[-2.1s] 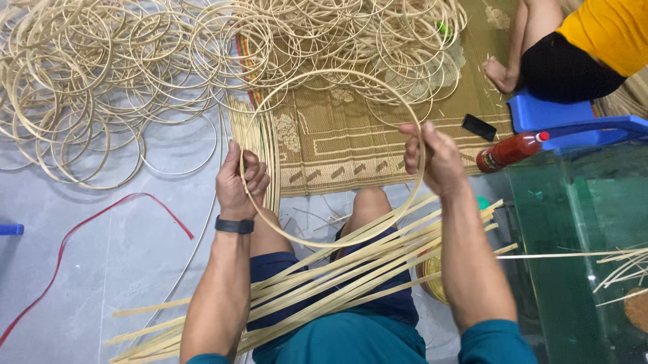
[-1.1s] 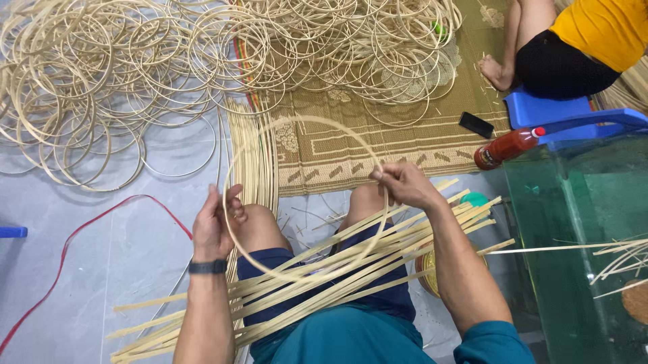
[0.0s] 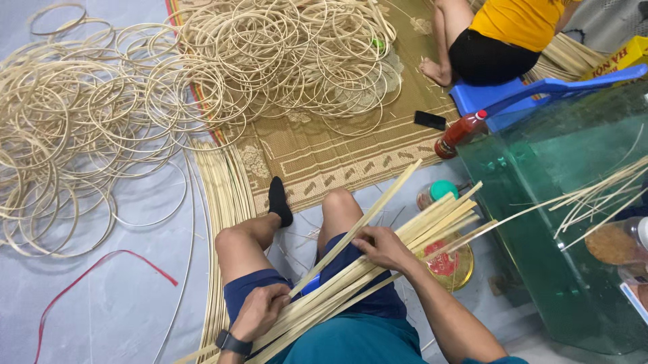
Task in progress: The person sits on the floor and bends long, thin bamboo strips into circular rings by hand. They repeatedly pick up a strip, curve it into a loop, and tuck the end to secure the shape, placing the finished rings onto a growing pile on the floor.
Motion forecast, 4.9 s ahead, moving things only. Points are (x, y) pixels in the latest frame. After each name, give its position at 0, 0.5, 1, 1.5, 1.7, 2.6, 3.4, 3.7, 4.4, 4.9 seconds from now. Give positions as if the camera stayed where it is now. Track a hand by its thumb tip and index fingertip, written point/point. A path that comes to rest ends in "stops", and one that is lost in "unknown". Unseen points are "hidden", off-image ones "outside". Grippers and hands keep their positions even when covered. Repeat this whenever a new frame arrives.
wide flat bamboo strip: (304, 282) (315, 225) (351, 220) (315, 243) (299, 245) (273, 257) (269, 253) (278, 239) (261, 204) (251, 202)
thin bamboo binding strip: (537, 206) (537, 206) (537, 206) (537, 206) (537, 206) (537, 206) (537, 206) (537, 206) (537, 206) (586, 184)
left hand: (287, 298)/(289, 295) (272, 285)/(275, 279) (195, 294)/(193, 298) (152, 262)/(155, 263) (104, 241)/(109, 237) (277, 209)/(282, 215) (278, 209)/(285, 220) (279, 214)/(280, 227) (223, 219)/(231, 221) (211, 229)/(222, 228)
right hand: (355, 240)/(357, 239) (408, 179)/(411, 171) (515, 131)/(527, 126) (510, 117)/(532, 104) (462, 102)/(473, 87) (299, 206)/(287, 201) (298, 206)/(285, 195) (308, 203)/(292, 184) (505, 225)/(508, 225) (503, 225)/(509, 224)

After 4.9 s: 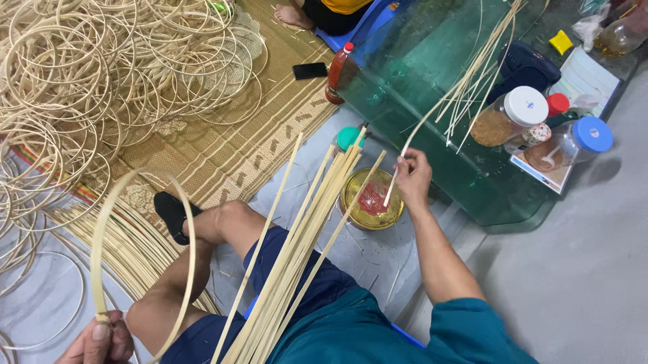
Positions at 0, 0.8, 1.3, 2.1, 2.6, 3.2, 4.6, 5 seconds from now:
wide flat bamboo strip: (144, 263) (181, 179) (188, 187) (173, 200) (207, 202) (178, 237) (107, 244) (208, 210)
thin bamboo binding strip: (435, 106) (349, 176) (346, 179) (334, 185) (309, 168) (250, 185) outside (86, 243)
left hand: (101, 327)/(119, 315) (196, 239)/(204, 230) (205, 238)/(213, 234) (176, 258)/(189, 249) (206, 260)/(212, 260) (183, 264)/(191, 265) (112, 312)/(128, 297) (194, 290)/(203, 282)
right hand: (400, 156)/(405, 152) (233, 241)/(237, 241) (228, 243)/(232, 243) (233, 239)/(238, 235) (181, 225)/(186, 221) (136, 269)/(148, 266) (173, 328)/(163, 333) (98, 272)/(109, 283)

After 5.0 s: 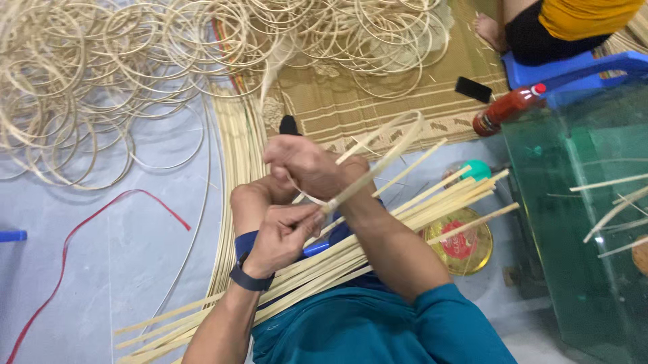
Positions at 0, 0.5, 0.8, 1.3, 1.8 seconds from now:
wide flat bamboo strip: (367, 164) (299, 142) (376, 154) (294, 152) (292, 163)
thin bamboo binding strip: (273, 131) (257, 256) (376, 212) (315, 174) (313, 164)
left hand: (318, 216)/(326, 214) (287, 195)/(292, 191) (312, 214)/(323, 214) (296, 201)/(302, 198) (263, 200)/(257, 184)
right hand: (275, 157)/(275, 169) (291, 228)/(289, 227) (318, 164)/(313, 172) (296, 205)/(298, 183) (291, 192)/(283, 185)

